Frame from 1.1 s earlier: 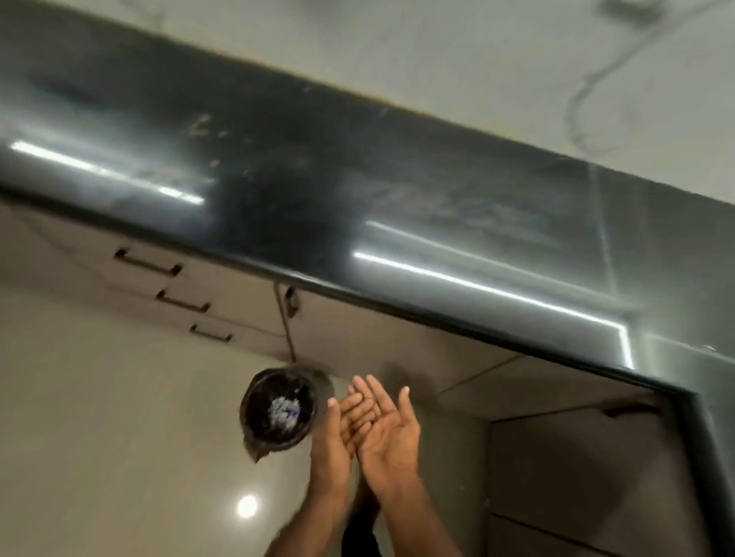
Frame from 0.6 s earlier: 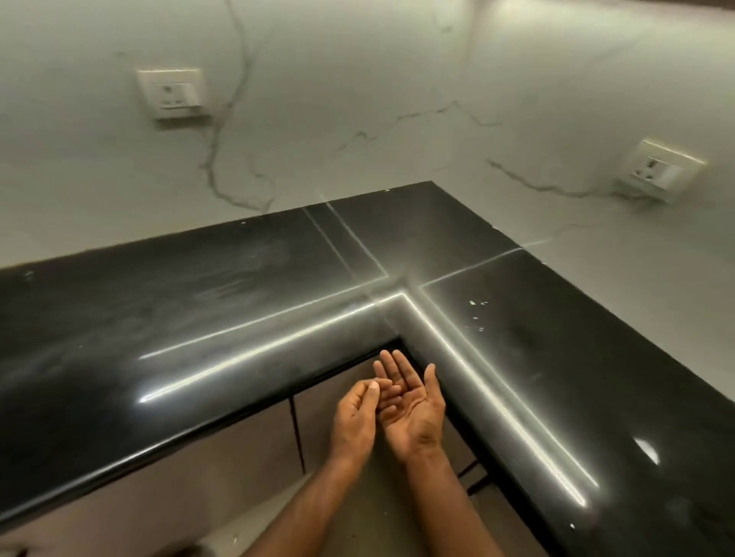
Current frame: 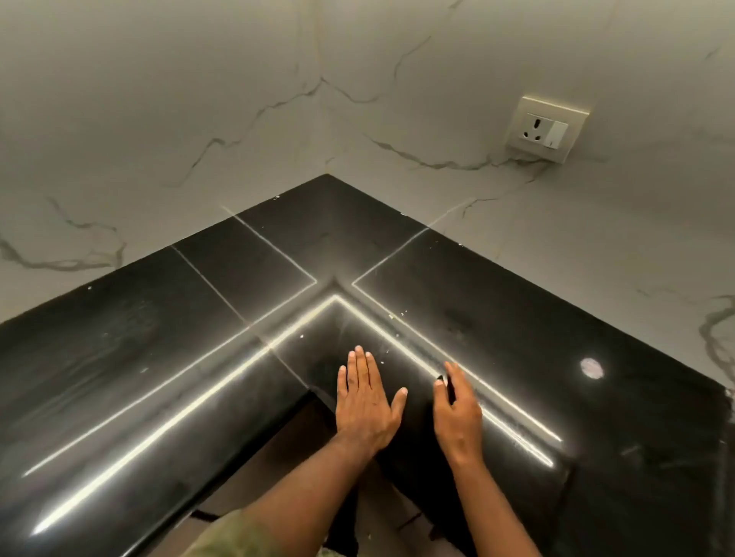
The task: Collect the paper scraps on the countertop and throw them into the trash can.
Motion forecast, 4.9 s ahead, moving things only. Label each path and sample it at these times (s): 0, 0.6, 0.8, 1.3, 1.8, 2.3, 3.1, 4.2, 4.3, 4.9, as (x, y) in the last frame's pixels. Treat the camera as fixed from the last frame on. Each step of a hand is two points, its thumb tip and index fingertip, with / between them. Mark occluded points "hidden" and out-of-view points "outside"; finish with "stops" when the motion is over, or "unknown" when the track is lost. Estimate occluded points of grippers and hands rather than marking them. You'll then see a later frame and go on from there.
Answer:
small white paper scraps: (397, 316) (397, 316) (397, 316) (397, 316) (397, 316) (401, 339) (409, 380) hidden hidden (310, 505)
left hand: (402, 387)/(364, 353) (423, 308)/(405, 282) (431, 297)/(422, 275) (426, 246)/(427, 241) (444, 263)/(453, 260) (417, 334)/(434, 335) (358, 362)/(385, 361) (320, 444)/(342, 423) (327, 449)/(347, 426) (282, 493)/(311, 468)
right hand: (440, 382)/(447, 365) (435, 331)/(462, 317) (438, 324)/(465, 312) (440, 325)/(464, 312) (446, 325)/(467, 311) (454, 341)/(455, 316) (434, 359)/(443, 334) (355, 446)/(346, 408) (339, 466)/(324, 431) (413, 413)/(402, 389)

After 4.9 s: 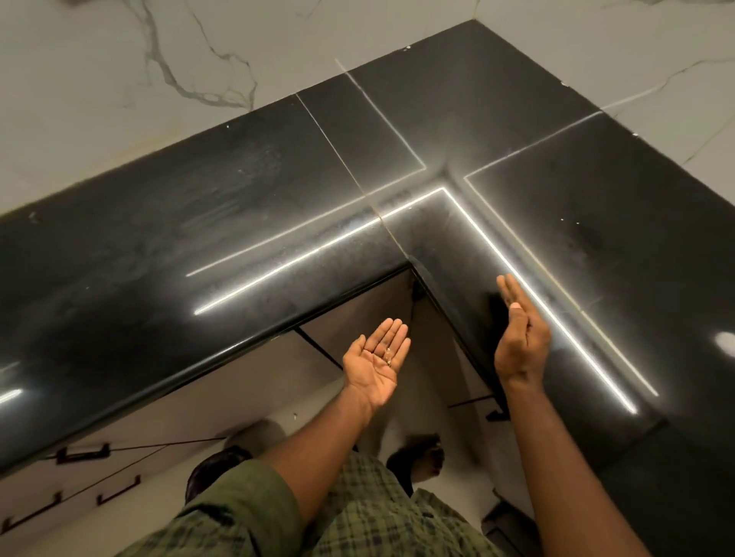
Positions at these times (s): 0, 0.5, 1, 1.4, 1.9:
small white paper scraps: (387, 357) (265, 419) hidden hidden hidden
left hand: (367, 339)/(394, 328) (235, 409)/(260, 390) (110, 534)/(151, 510) (75, 505)/(101, 517) (170, 482)/(207, 481)
right hand: (513, 307)/(506, 282) (399, 331)/(390, 313) (279, 416)/(263, 402) (274, 449)/(252, 433) (338, 515)/(315, 482)

